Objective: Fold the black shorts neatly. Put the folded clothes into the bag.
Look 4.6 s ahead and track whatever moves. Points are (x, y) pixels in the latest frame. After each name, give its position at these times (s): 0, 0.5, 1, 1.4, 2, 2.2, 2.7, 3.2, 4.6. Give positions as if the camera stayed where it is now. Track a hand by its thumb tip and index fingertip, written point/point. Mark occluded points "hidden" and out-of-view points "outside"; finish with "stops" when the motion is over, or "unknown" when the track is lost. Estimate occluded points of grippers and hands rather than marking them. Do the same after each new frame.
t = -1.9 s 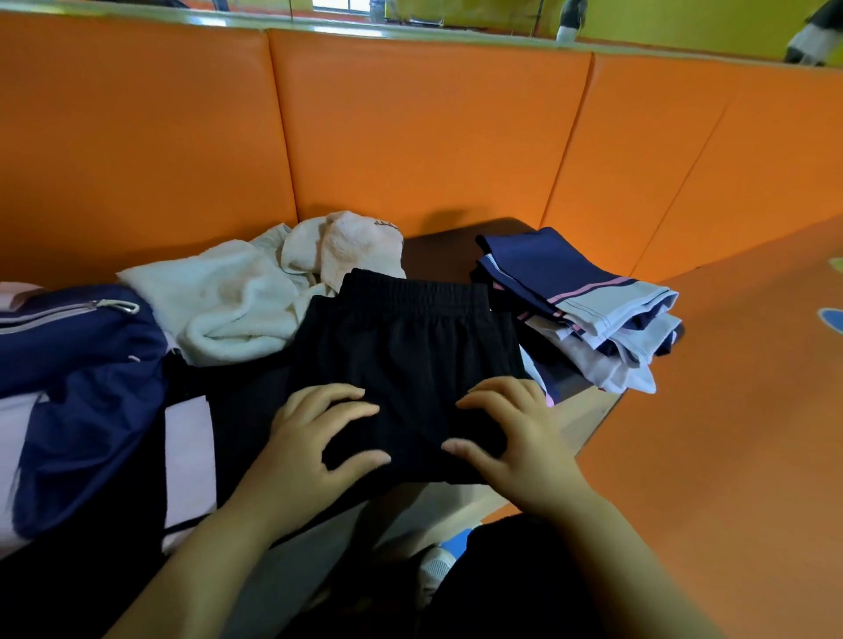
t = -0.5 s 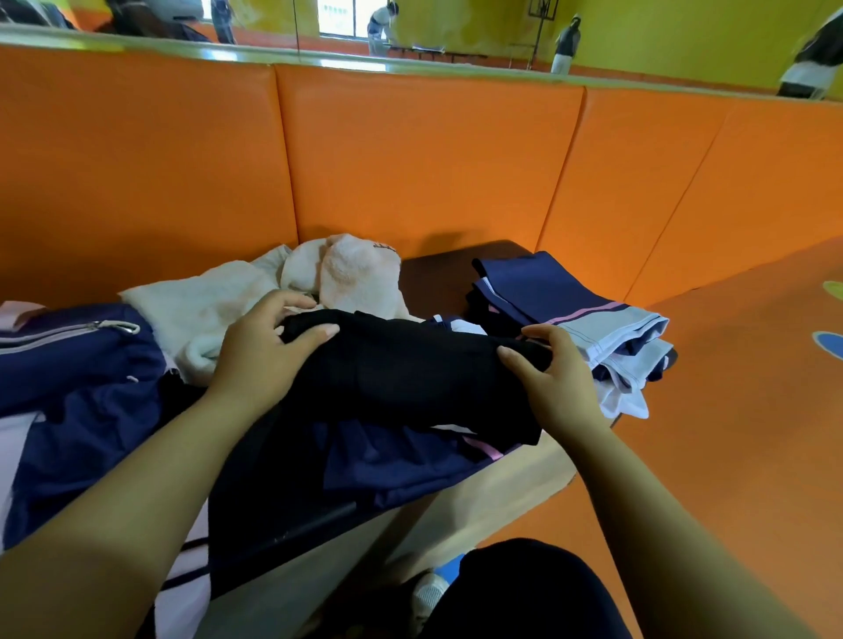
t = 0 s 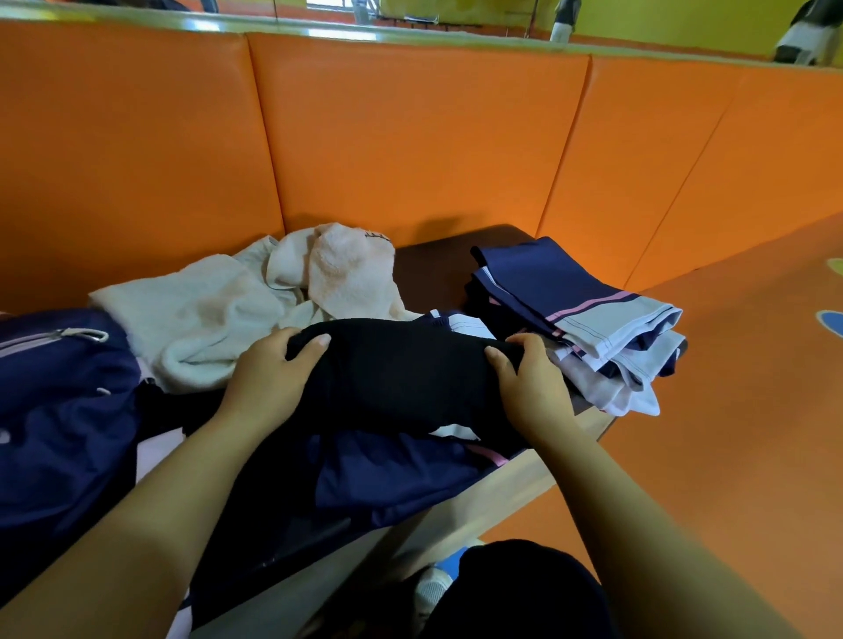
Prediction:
black shorts: (406, 375) (401, 372) (409, 383) (403, 396) (440, 401) stops
navy and white shirts with pink stripe: (577, 314) (577, 314) (577, 314) (577, 314) (577, 314) (577, 314) (569, 304) (562, 302) (591, 288)
left hand: (325, 332)/(323, 342) (328, 388)/(327, 395) (326, 363)/(325, 341) (366, 390)/(363, 356) (430, 314)/(419, 318) (489, 280)/(483, 281) (545, 262)/(544, 238) (527, 281)/(487, 251) (567, 257)/(581, 270)
right hand: (492, 344)/(508, 339) (472, 298)/(491, 277) (488, 338)/(494, 319) (452, 369)/(456, 341) (530, 323)/(534, 307) (593, 289)/(610, 274) (582, 305)/(607, 296) (586, 296)/(638, 277) (597, 266)/(615, 266)

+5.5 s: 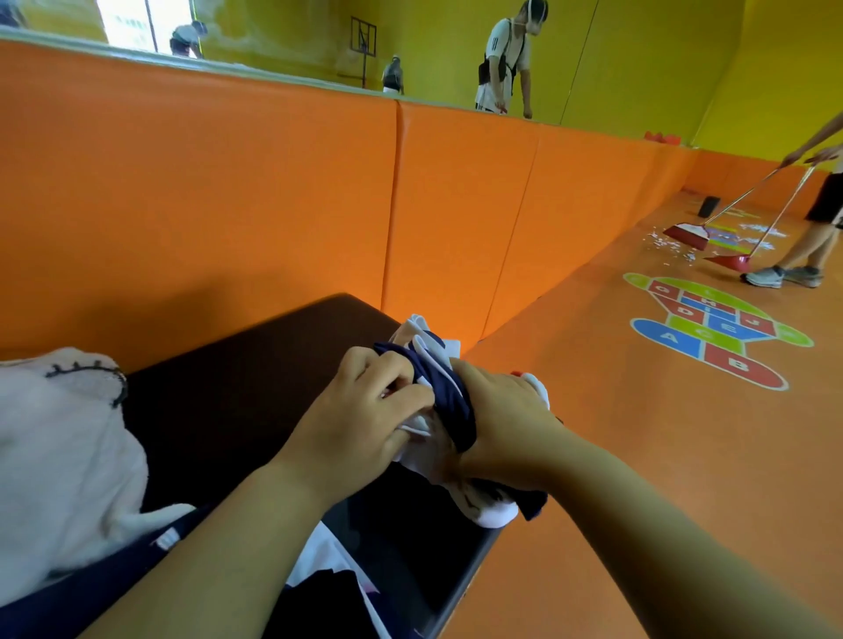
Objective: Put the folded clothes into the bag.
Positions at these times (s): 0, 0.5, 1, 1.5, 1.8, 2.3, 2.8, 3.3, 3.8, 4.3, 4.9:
navy and white shirts with pink stripe: (445, 408) (432, 429) hidden hidden hidden hidden hidden hidden hidden hidden hidden
left hand: (407, 418)/(423, 400) (349, 468)/(358, 454) unknown
right hand: (427, 466)/(441, 391) (420, 454)/(437, 406) (220, 571)/(308, 424) unknown

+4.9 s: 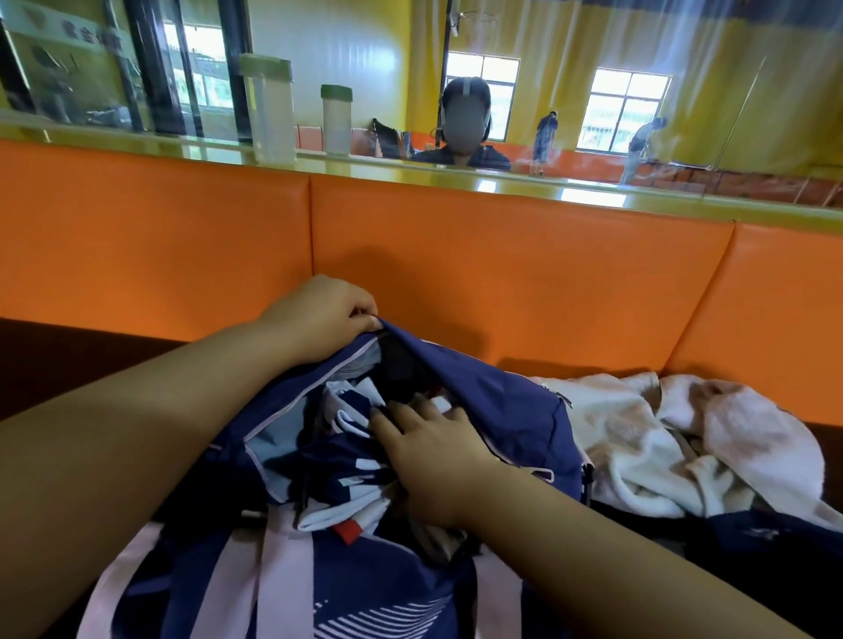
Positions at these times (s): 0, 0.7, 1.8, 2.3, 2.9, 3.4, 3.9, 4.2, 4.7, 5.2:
navy and white shirts with pink stripe: (362, 455) (384, 445) (364, 453) (378, 467) (389, 472) (390, 486) (385, 475) (382, 472) (368, 465) (369, 463)
navy duffel bag with pink straps: (369, 507) (379, 505) (377, 523) (374, 527) (379, 527) (387, 524) (395, 520) (391, 512) (386, 508) (368, 529)
left hand: (380, 314)/(377, 324) (343, 515)/(311, 504) outside/(298, 638) outside (337, 494)/(362, 402) (371, 454)/(379, 408) (353, 395)/(353, 378) (362, 359)/(382, 334) (343, 365)/(381, 337) (265, 442)/(339, 395)
right hand: (391, 488)/(367, 396) (418, 545)/(398, 483) (389, 515)/(363, 460) (419, 562)/(382, 535) (419, 446)/(401, 432) (406, 456)/(388, 409) (421, 465)/(407, 443) (392, 462)/(368, 437) (347, 483)/(315, 453) (345, 531)/(317, 508)

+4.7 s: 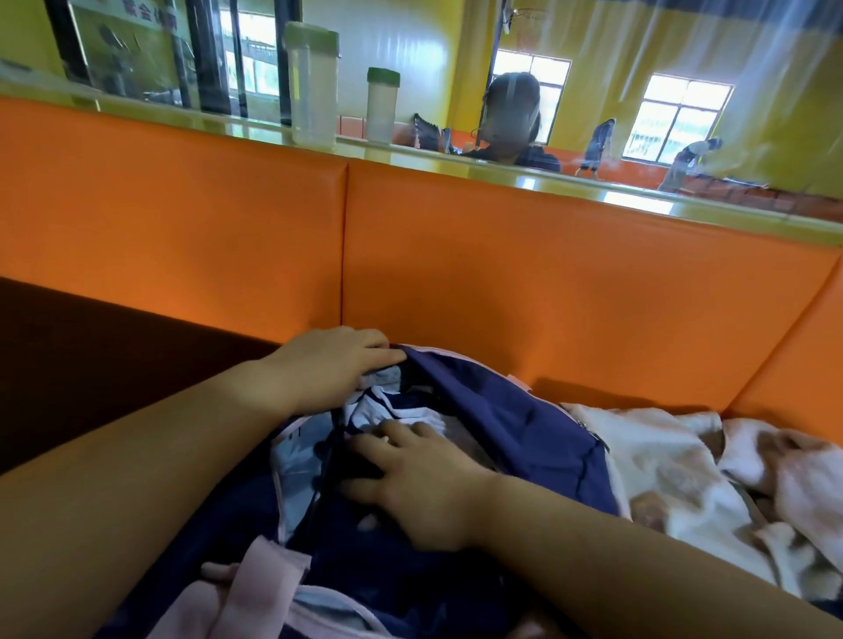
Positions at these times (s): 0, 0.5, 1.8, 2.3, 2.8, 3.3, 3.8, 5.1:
navy garment with pink and white trim: outside outside outside outside outside outside outside (815, 619)
navy duffel bag with pink straps: (395, 520) (375, 540) (352, 465) stops
left hand: (366, 372)/(410, 345) (273, 449)/(359, 407) outside outside outside/(810, 623) outside outside outside
right hand: (359, 512)/(326, 471) (351, 569)/(322, 533) outside outside outside outside outside outside

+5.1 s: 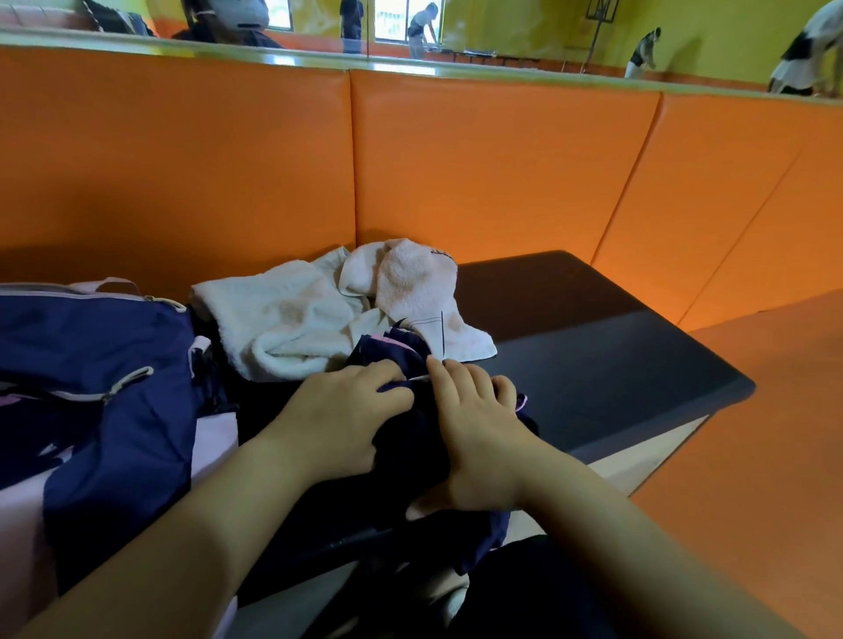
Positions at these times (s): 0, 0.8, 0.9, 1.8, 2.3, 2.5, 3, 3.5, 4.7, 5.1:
black shorts: (415, 455) (406, 455) (397, 450) outside outside outside outside outside outside outside
navy garment with pink and white trim: (402, 362) (375, 386) (368, 379) outside outside outside outside outside outside outside
navy duffel bag with pink straps: (92, 422) (92, 422) (92, 422) outside outside (19, 521) (6, 526) outside outside outside
left hand: (368, 443)/(397, 412) (354, 469)/(344, 447) (318, 471)/(312, 446) outside outside outside outside outside outside outside
right hand: (403, 504)/(424, 349) (410, 485)/(425, 391) (405, 477)/(420, 379) outside outside outside outside outside outside outside

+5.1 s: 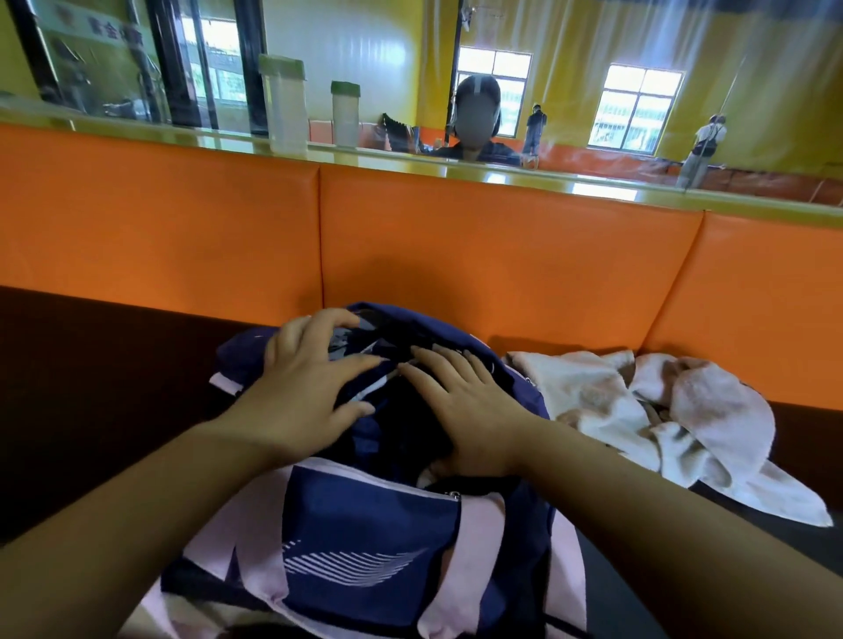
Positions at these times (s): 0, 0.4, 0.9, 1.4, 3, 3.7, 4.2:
black shorts: (408, 428) (416, 421) (408, 434) (428, 413) stops
navy duffel bag with pink straps: (375, 474) (382, 477) (388, 499) (378, 509) (418, 505) (406, 459) (403, 439)
left hand: (379, 401)/(384, 354) (378, 487)/(339, 467) (384, 527)/(331, 518) (371, 524)/(318, 550) (446, 481)/(451, 504) (386, 323)/(438, 298) (392, 297)/(420, 293)
right hand: (417, 472)/(398, 355) (440, 458)/(439, 416) (431, 479)/(411, 417) (434, 525)/(416, 439) (495, 504)/(502, 481) (455, 382)/(432, 353) (453, 356)/(447, 345)

